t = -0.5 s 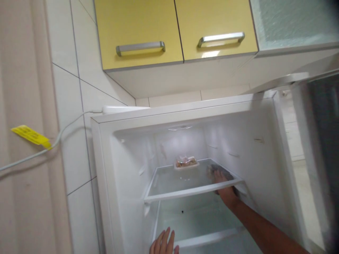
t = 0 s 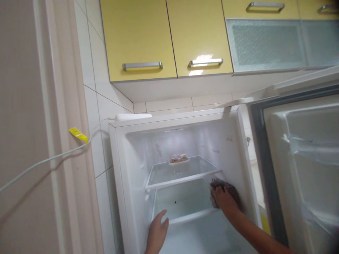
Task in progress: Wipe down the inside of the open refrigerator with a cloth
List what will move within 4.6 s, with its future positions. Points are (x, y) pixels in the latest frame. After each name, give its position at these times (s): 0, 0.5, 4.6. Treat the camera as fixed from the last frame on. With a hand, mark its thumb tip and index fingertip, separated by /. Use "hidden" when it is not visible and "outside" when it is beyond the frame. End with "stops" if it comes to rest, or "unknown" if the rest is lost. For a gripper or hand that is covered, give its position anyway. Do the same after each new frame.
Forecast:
gray-brown cloth with cream trim: (225, 193) (217, 193) (162, 178)
left hand: (166, 218)/(167, 211) (154, 180)/(159, 184) (151, 185)/(156, 188)
right hand: (220, 196)/(212, 191) (223, 191)/(208, 186) (169, 168)/(165, 168)

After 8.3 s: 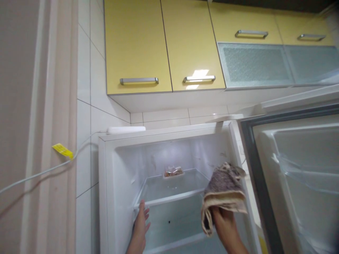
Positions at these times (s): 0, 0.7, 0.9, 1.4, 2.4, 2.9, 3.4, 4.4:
gray-brown cloth with cream trim: (224, 192) (174, 193) (153, 197) (203, 188) (194, 174) (192, 191) (148, 196) (154, 181)
left hand: (143, 202)/(146, 206) (144, 202)/(149, 206) (142, 203)/(147, 205) (144, 202)/(147, 206) (143, 203)/(148, 205) (147, 210)/(154, 214) (163, 211)/(163, 210) (160, 181)/(161, 175)
right hand: (211, 200)/(211, 192) (165, 195)/(169, 190) (146, 200)/(149, 194) (199, 188)/(198, 186) (188, 175)/(190, 174) (190, 188)/(187, 189) (147, 194)/(144, 192) (206, 193)/(202, 187)

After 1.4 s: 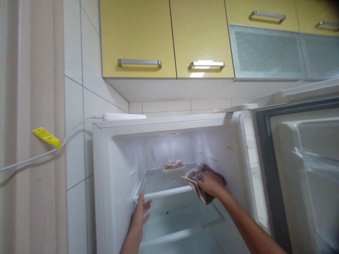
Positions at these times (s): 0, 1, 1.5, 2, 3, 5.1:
gray-brown cloth with cream trim: (204, 181) (194, 167) (193, 184) (146, 189) (153, 173) (153, 170)
left hand: (142, 194)/(146, 198) (141, 195)/(146, 197) (146, 203)/(152, 207) (163, 205)/(163, 203) (159, 173)/(160, 168) (160, 170)/(160, 169)
right hand: (200, 181)/(198, 179) (187, 169)/(190, 168) (191, 182)/(187, 182) (146, 186)/(142, 184) (207, 186)/(203, 181) (207, 187)/(202, 181)

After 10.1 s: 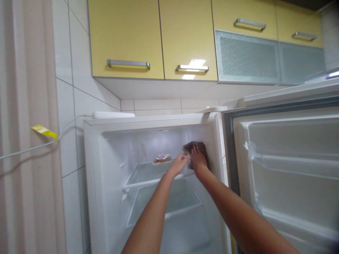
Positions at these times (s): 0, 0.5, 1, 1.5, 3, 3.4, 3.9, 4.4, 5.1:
gray-brown cloth with cream trim: (195, 154) (189, 151) (184, 149) (191, 155) (188, 153) (187, 152) (194, 155) (195, 144) (187, 139)
right hand: (191, 159)/(186, 152) (185, 155)/(180, 151) (179, 155)/(177, 154) (187, 159)/(186, 158) (183, 157)/(182, 158) (182, 157)/(180, 156) (189, 162)/(188, 157) (189, 147)/(189, 143) (183, 142)/(181, 139)

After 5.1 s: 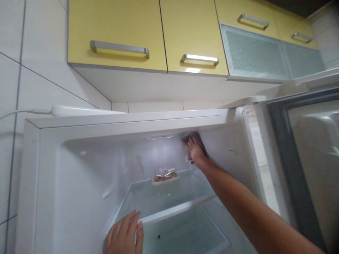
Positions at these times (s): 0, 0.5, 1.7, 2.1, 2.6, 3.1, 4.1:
gray-brown cloth with cream trim: (194, 146) (190, 147) (207, 151) (197, 146) (190, 150) (183, 149) (173, 151)
right hand: (190, 151)/(186, 147) (186, 153)/(184, 149) (201, 156)/(197, 149) (192, 153)/(189, 146) (186, 156)/(183, 149) (180, 148)/(182, 141) (174, 153)/(169, 146)

